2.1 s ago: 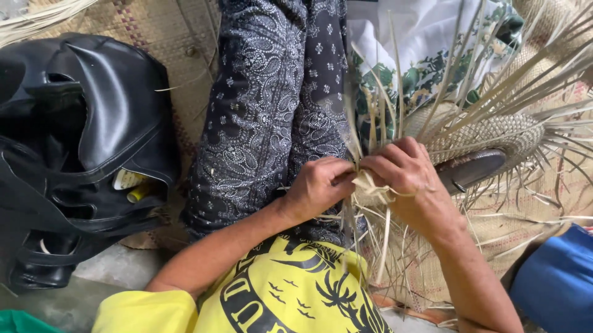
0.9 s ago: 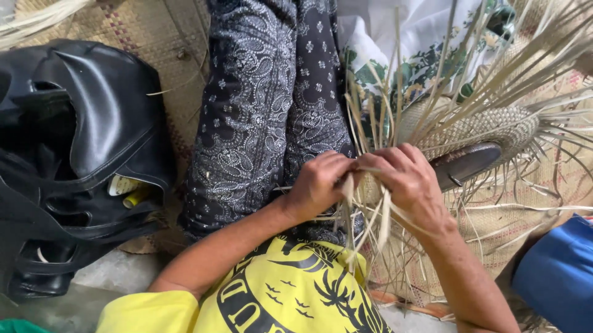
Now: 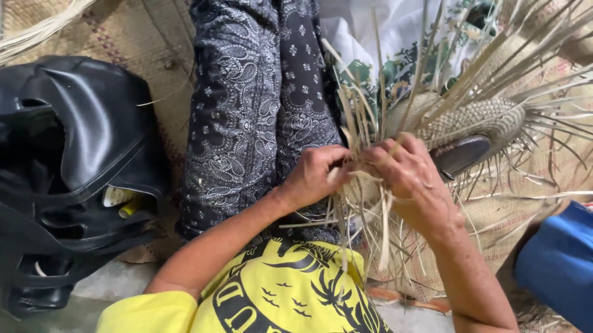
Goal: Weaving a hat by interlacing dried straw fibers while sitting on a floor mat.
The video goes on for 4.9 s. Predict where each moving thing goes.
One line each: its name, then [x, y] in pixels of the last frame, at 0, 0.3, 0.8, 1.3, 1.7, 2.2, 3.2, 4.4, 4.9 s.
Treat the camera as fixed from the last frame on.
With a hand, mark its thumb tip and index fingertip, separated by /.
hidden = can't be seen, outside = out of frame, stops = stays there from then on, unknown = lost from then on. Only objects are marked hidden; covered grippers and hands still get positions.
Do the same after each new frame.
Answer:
partly woven straw hat on a wooden form: [440, 135] [446, 138] [445, 135] [449, 135] [450, 134] [453, 134] [468, 136] [477, 137] [480, 143]
left hand: [356, 168]/[354, 167] [359, 162]/[362, 164] [370, 172]/[355, 174] [371, 173]/[368, 167] [370, 163]/[372, 165] [381, 170]/[377, 167] [390, 169]/[386, 165] [407, 167]/[398, 168] [425, 170]/[405, 171]
right hand: [366, 167]/[364, 157] [366, 177]/[362, 169] [371, 170]/[368, 158] [385, 166]/[380, 156] [390, 166]/[379, 167] [388, 167]/[391, 163] [403, 164]/[400, 157] [427, 168]/[433, 169] [409, 191]/[406, 184]

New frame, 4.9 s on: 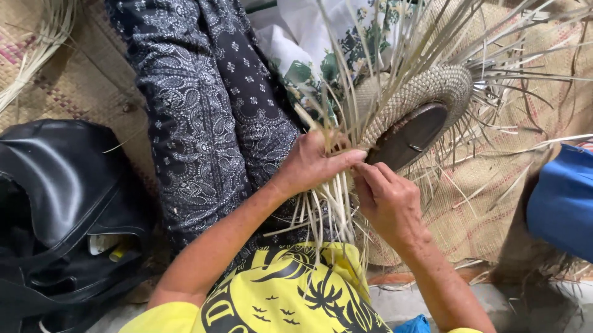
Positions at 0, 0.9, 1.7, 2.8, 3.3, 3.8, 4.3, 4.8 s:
partly woven straw hat on a wooden form: [408, 115] [399, 117] [366, 125] [357, 126] [358, 126] [373, 119] [355, 124] [353, 125]
left hand: [360, 154]/[347, 159] [352, 150]/[332, 140] [286, 207]/[285, 198] [284, 174]/[287, 167] [289, 177]/[291, 172] [286, 172]/[289, 171] stops
right hand: [361, 176]/[355, 171] [396, 220]/[406, 214] [320, 215]/[309, 191] [314, 173]/[317, 173] [513, 97]/[511, 83] [355, 157]/[351, 149] [307, 174]/[298, 170] [304, 184]/[300, 174]

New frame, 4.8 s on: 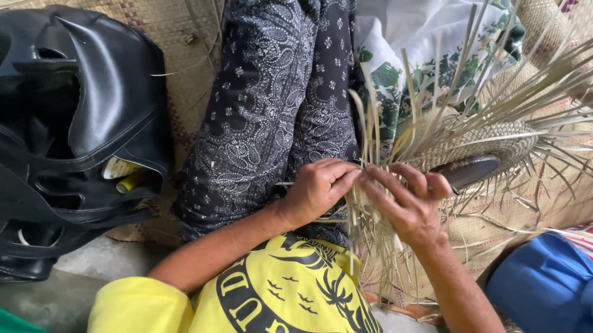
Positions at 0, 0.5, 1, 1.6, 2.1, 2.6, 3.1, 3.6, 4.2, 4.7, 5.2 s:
partly woven straw hat on a wooden form: [447, 154] [456, 155] [457, 152] [462, 151] [462, 149] [467, 150] [476, 150] [481, 161] [479, 160] [476, 163] [499, 161]
left hand: [354, 173]/[359, 174] [367, 176]/[364, 177] [368, 178]/[360, 179] [377, 179]/[368, 178] [372, 176]/[374, 171] [379, 167]/[380, 166] [384, 169]/[378, 167] [404, 167]/[391, 171] [398, 162]/[394, 160] [394, 163]/[389, 156] [434, 170]/[418, 160]
right hand: [368, 190]/[364, 178] [373, 173]/[368, 164] [383, 175]/[378, 163] [387, 170]/[382, 163] [390, 170]/[381, 163] [396, 174]/[385, 170] [415, 164]/[423, 160] [394, 197]/[392, 188] [388, 246]/[389, 257] [389, 257]/[393, 247] [373, 216]/[369, 210]

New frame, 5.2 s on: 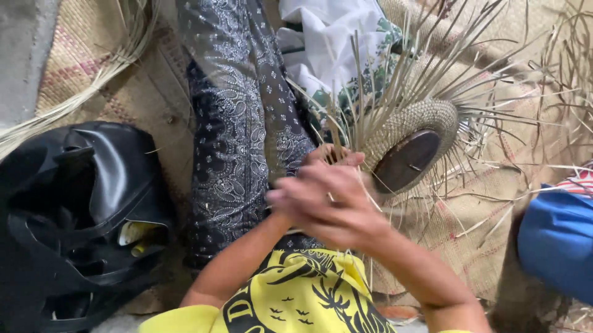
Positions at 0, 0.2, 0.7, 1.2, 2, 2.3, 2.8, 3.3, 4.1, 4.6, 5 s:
partly woven straw hat on a wooden form: [403, 141] [395, 140] [391, 141] [409, 144] [410, 138] [402, 137] [380, 130] [373, 133] [360, 139] [365, 131] [377, 138]
left hand: [359, 163]/[348, 160] [352, 156]/[342, 166] [352, 168]/[347, 159] [355, 171]/[352, 160] [319, 178]/[320, 171] [310, 176]/[314, 176] [309, 175]/[308, 169] [305, 172]/[304, 173] [304, 181]/[309, 178] [307, 173]/[308, 169] [313, 178]/[320, 179]
right hand: [297, 205]/[286, 199] [295, 203]/[281, 192] [356, 190]/[353, 181] [358, 174]/[356, 168] [375, 177]/[379, 171] [379, 172]/[376, 170] [334, 177]/[332, 174] [341, 177]/[341, 177] [320, 178]/[317, 175] [314, 174]/[313, 178] [323, 183]/[316, 182]

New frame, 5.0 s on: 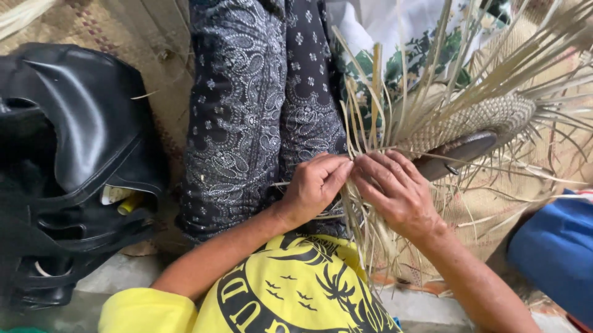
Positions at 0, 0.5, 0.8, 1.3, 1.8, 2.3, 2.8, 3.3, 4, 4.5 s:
partly woven straw hat on a wooden form: [447, 132] [435, 147] [441, 132] [450, 136] [485, 116] [431, 115] [427, 128] [426, 127] [436, 128] [433, 126]
left hand: [347, 167]/[355, 168] [323, 163]/[325, 152] [323, 143]/[330, 135] [344, 137]/[343, 134] [378, 137]/[383, 132] [341, 156]/[342, 155] [345, 171]/[343, 166] [342, 163]/[345, 156] [353, 165]/[351, 157] [351, 155]/[337, 162]
right hand: [359, 178]/[350, 174] [368, 174]/[370, 167] [361, 154]/[363, 147] [384, 139]/[384, 139] [401, 151]/[384, 141] [363, 161]/[351, 157] [356, 152]/[347, 152] [364, 170]/[348, 159] [360, 162]/[362, 153] [348, 182]/[349, 179]

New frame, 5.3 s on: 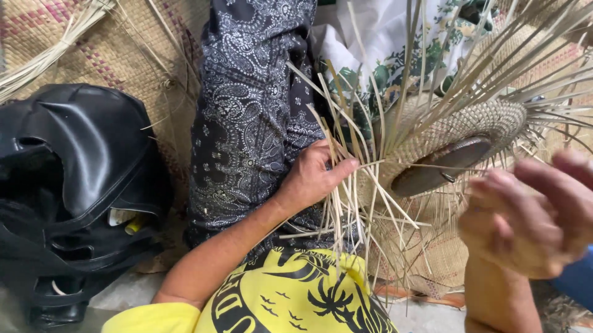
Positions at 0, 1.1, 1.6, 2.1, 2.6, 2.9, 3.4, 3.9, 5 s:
partly woven straw hat on a wooden form: [440, 141] [440, 143] [445, 135] [452, 136] [458, 137] [453, 133] [467, 142] [461, 137] [469, 140]
left hand: [352, 166]/[319, 181] [360, 181]/[359, 171] [363, 169]/[363, 168] [374, 170]/[365, 171] [382, 180]/[377, 170] [384, 172]/[377, 168] [389, 178]/[383, 172] [390, 170]/[391, 168] [385, 170]/[385, 163]
right hand: [479, 164]/[491, 166] [371, 172]/[365, 167] [378, 175]/[370, 174] [390, 162]/[390, 159] [393, 164]/[394, 164] [394, 168]/[395, 161] [397, 161]/[396, 155] [399, 167]/[400, 163] [390, 151]/[386, 145]

